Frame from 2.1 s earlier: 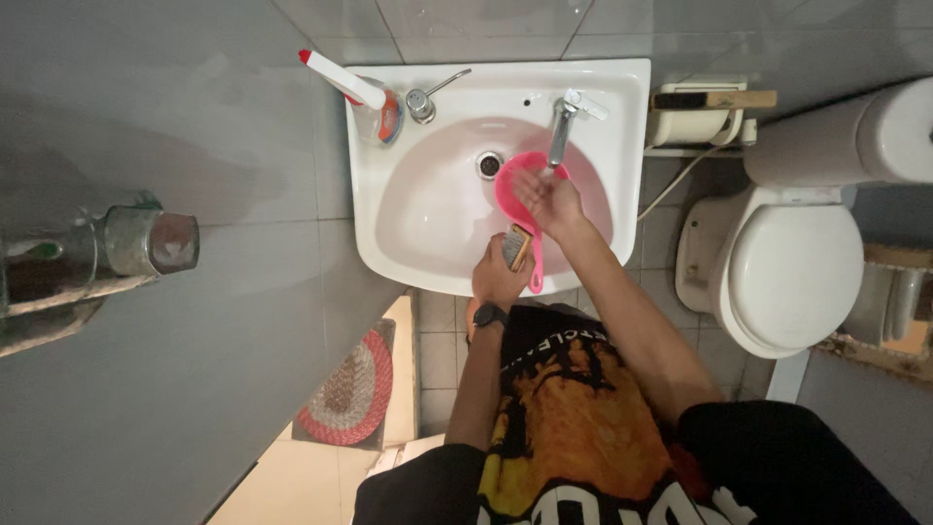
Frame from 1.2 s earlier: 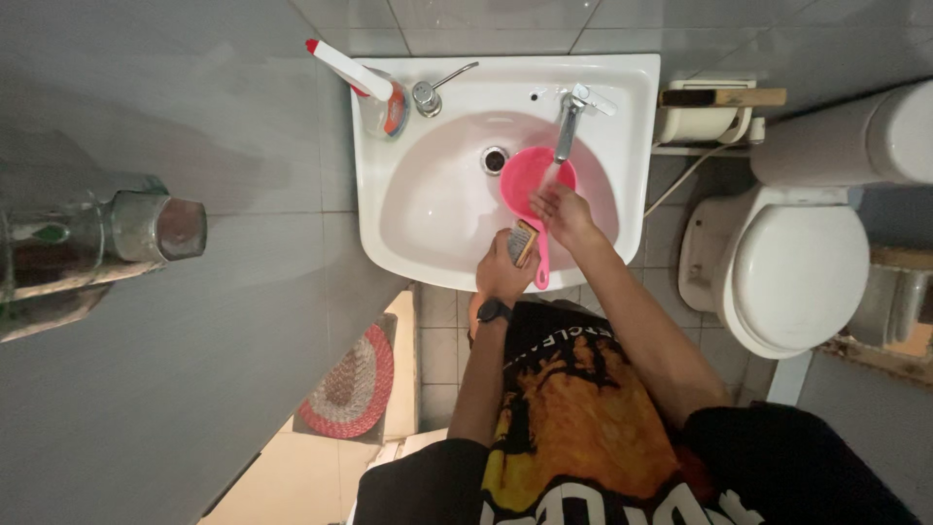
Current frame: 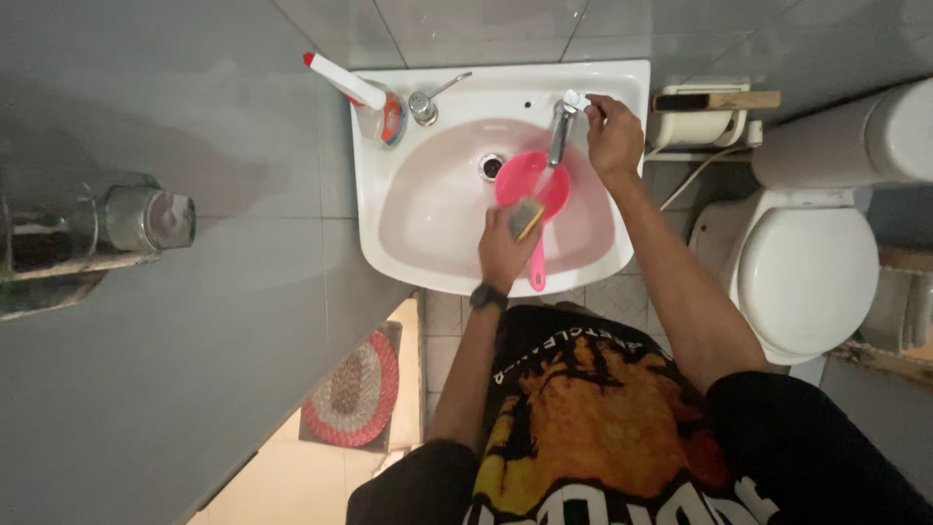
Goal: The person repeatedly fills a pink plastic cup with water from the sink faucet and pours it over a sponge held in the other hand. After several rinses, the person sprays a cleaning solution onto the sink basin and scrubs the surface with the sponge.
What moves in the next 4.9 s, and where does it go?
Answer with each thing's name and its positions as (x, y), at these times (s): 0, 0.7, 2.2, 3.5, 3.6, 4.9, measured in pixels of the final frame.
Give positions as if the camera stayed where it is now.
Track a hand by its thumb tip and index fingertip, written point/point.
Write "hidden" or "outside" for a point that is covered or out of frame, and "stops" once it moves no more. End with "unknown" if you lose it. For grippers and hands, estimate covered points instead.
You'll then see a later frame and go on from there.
pink plastic cup with long handle: (532, 185) (532, 185) (532, 185) (525, 186) (523, 202) (442, 177)
small wooden scrub brush: (526, 217) (535, 165) (456, 221) (452, 219) (452, 223) (417, 239)
chrome faucet lever: (580, 102) (583, 98) (572, 98) (560, 105) stops
left hand: (539, 224)/(519, 205) (534, 164)/(525, 157) (461, 225)/(443, 215) (459, 224)/(437, 213) (464, 232)/(440, 217) (415, 252)/(402, 226)
right hand: (590, 104)/(590, 95) (593, 105)/(597, 100) (578, 112)/(594, 117) (530, 218)/(532, 226) (541, 228)/(550, 231) (442, 231)/(464, 220)

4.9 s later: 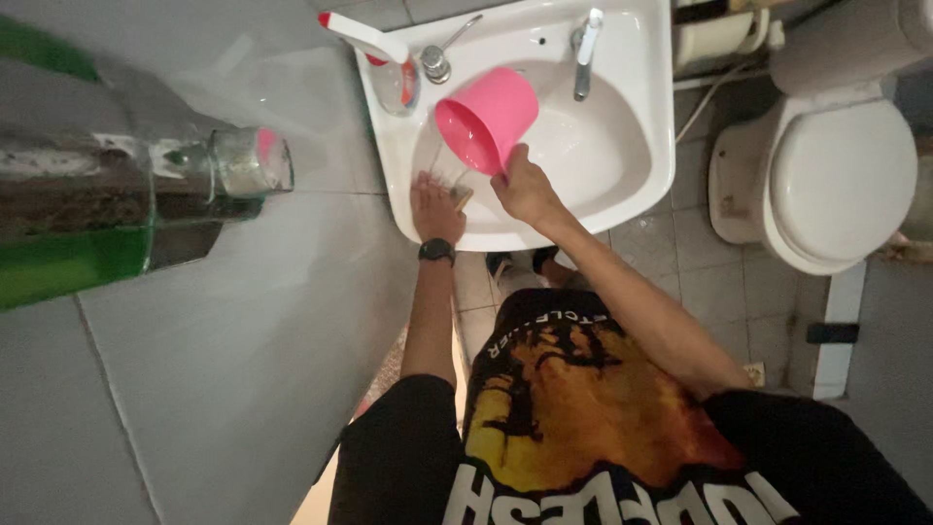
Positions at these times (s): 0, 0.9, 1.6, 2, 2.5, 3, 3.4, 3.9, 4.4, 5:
pink plastic cup with long handle: (487, 120) (565, 180) (679, 83) outside outside (653, 99) (593, 109) (579, 96) (576, 88) (568, 95)
small wooden scrub brush: (459, 197) (515, 214) (568, 173) (559, 95) (572, 96) (550, 144) (561, 155) (555, 144) (549, 144) (547, 154)
chrome faucet lever: (590, 34) (590, 34) (590, 34) (590, 34) (590, 34) (590, 34) (590, 34) (590, 34) outside (601, 1)
left hand: (459, 210)/(442, 186) (520, 220)/(500, 201) (564, 176)/(548, 170) (554, 110)/(532, 74) (570, 104)/(548, 49) (547, 144)/(555, 152) (589, 157)/(584, 160) (581, 153)/(565, 147) (569, 151)/(557, 151) (565, 155)/(549, 161)
right hand: (497, 173)/(516, 160) (579, 233)/(598, 220) (661, 149)/(670, 137) (656, 65)/(677, 44) (637, 62)/(656, 28) (666, 149)/(662, 153) (598, 144)/(578, 161) (607, 65)/(615, 81) (611, 16)/(605, 1) (606, 7)/outside

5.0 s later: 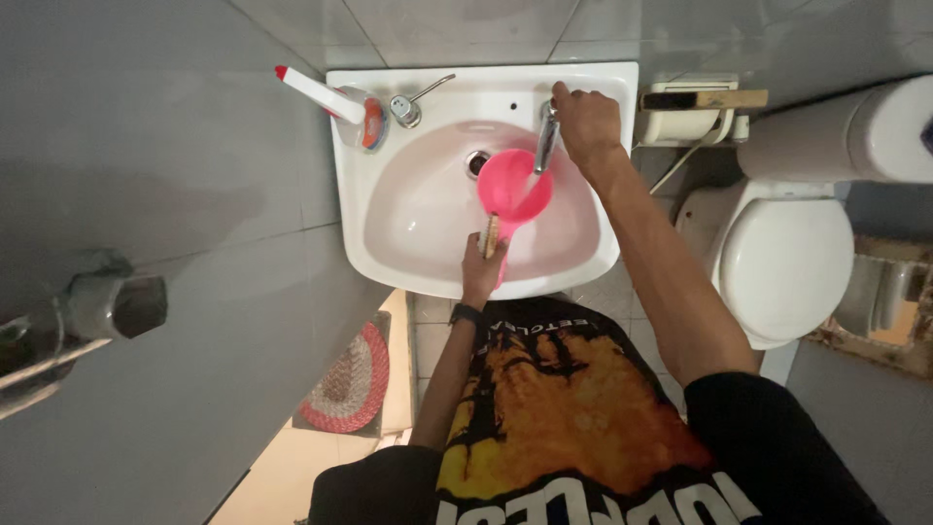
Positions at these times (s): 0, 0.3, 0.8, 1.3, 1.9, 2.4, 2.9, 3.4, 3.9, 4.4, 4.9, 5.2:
pink plastic cup with long handle: (515, 185) (522, 191) (520, 191) (520, 195) (516, 192) (517, 195) (516, 195) (516, 196) (517, 197) (512, 183) (497, 192) (440, 154)
small wooden scrub brush: (490, 235) (505, 249) (511, 250) (512, 253) (509, 253) (510, 253) (511, 254) (511, 255) (512, 256) (500, 242) (409, 230) (404, 200)
left hand: (506, 240)/(493, 240) (518, 255)/(489, 240) (523, 263)/(498, 238) (525, 264)/(500, 238) (522, 265)/(499, 237) (523, 268)/(500, 240) (524, 267)/(501, 242) (524, 267)/(502, 244) (523, 268)/(499, 241) (514, 255)/(497, 247) (423, 240)/(413, 241) (397, 211)/(387, 188)
right hand: (558, 112)/(563, 101) (568, 115)/(581, 101) (562, 112)/(577, 100) (570, 112)/(573, 106) (574, 120)/(565, 106) (570, 117)/(570, 106) (573, 120)/(572, 103) (570, 132)/(582, 112) (555, 113)/(559, 138) (527, 216)/(515, 234) (505, 224)/(509, 235) (458, 201)/(458, 204)

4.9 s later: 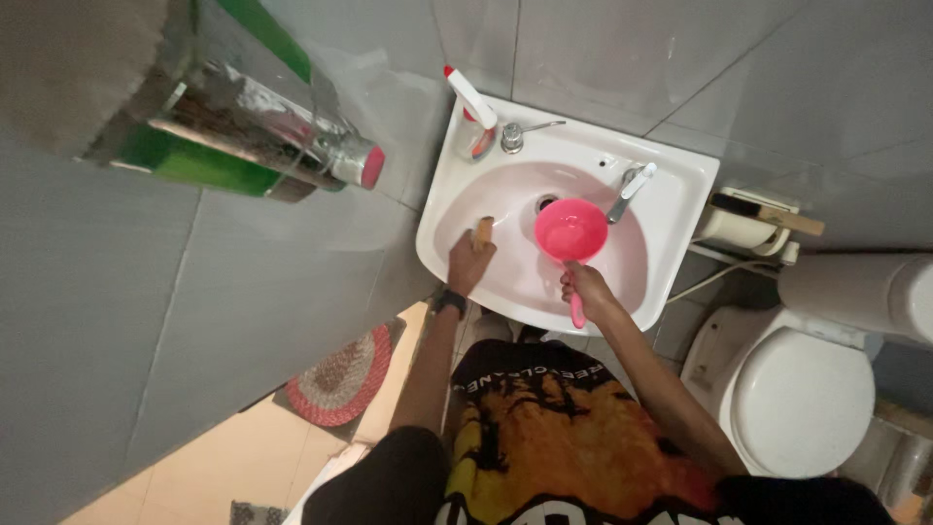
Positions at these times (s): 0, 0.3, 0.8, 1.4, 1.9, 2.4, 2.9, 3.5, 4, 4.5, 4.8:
pink plastic cup with long handle: (570, 230) (543, 174) (507, 165) (567, 160) (508, 183) (466, 216) (434, 263) (462, 305) (492, 338) (529, 359) (554, 369)
small wooden scrub brush: (481, 233) (486, 207) (473, 204) (477, 208) (473, 232) (458, 261) (432, 290) (429, 313) (463, 335) (486, 354) (494, 357)
left hand: (491, 247)/(480, 245) (477, 215)/(477, 192) (482, 206)/(471, 165) (463, 207)/(473, 170) (457, 224)/(462, 195) (454, 265)/(443, 233) (429, 291)/(434, 264) (425, 302)/(439, 274) (447, 331)/(468, 305) (472, 346)/(502, 325) (478, 349)/(512, 328)
right hand: (566, 260)/(566, 271) (542, 219)/(541, 221) (482, 200)/(482, 203) (528, 185)/(527, 188) (496, 219)/(499, 219) (458, 253)/(464, 251) (414, 306)/(433, 299) (440, 342)/(450, 341) (465, 380)/(476, 372) (501, 397)/(510, 391) (525, 405)/(535, 401)

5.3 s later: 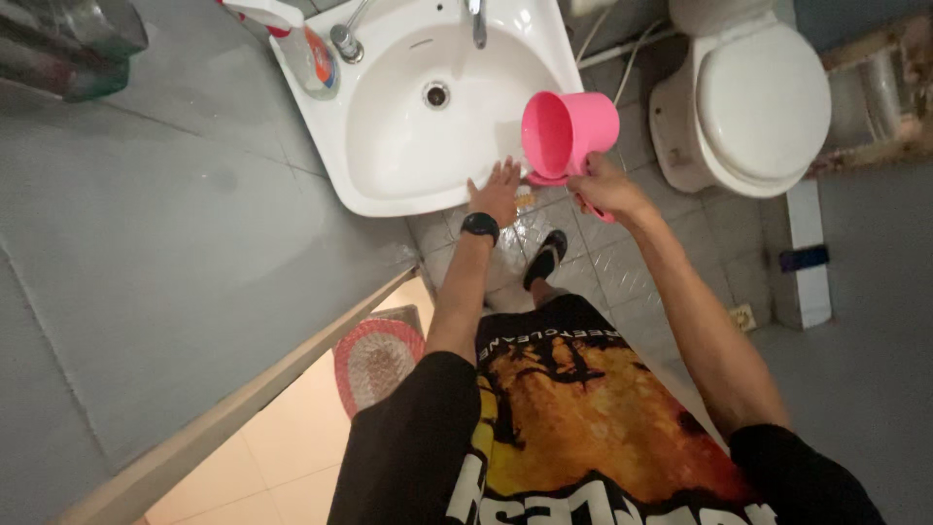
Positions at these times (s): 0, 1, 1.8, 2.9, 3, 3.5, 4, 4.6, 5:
pink plastic cup with long handle: (570, 133) (621, 12) outside (509, 26) (519, 61) (492, 68) (487, 51) (477, 62) (482, 58)
small wooden scrub brush: (523, 197) (572, 113) (499, 76) (431, 73) (433, 91) (479, 121) (489, 121) stops
chrome faucet lever: (475, 4) (475, 4) (475, 4) (475, 4) (475, 4) (475, 4) outside outside outside
left hand: (509, 206)/(517, 162) (565, 129)/(556, 82) (488, 87)/(487, 50) (441, 79)/(422, 69) (449, 94)/(428, 88) (493, 112)/(497, 114) (512, 118)/(504, 117) (501, 128)/(492, 122) (506, 125)/(495, 121)
right hand: (571, 184)/(576, 180) (613, 65)/(621, 62) outside (540, 84)/(533, 84) (549, 101)/(540, 112) (498, 101)/(486, 118) outside outside outside

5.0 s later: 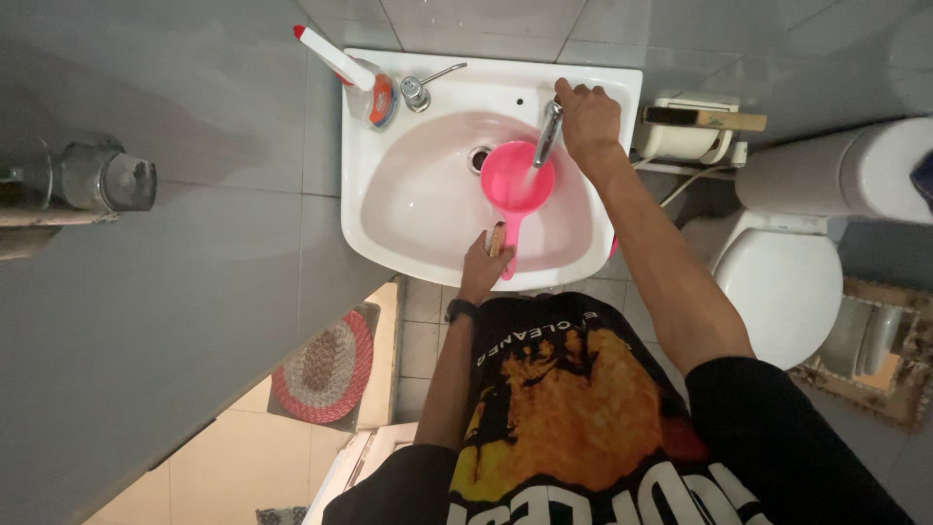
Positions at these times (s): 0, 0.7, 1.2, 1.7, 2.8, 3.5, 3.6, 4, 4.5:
right hand: (571, 115)/(565, 97) (570, 112)/(569, 97) (586, 130)/(573, 103) (583, 130)/(579, 111) (573, 130)/(581, 119) (579, 129)/(583, 117) (579, 126)/(582, 117) (573, 129)/(585, 120) (550, 129)/(559, 137)

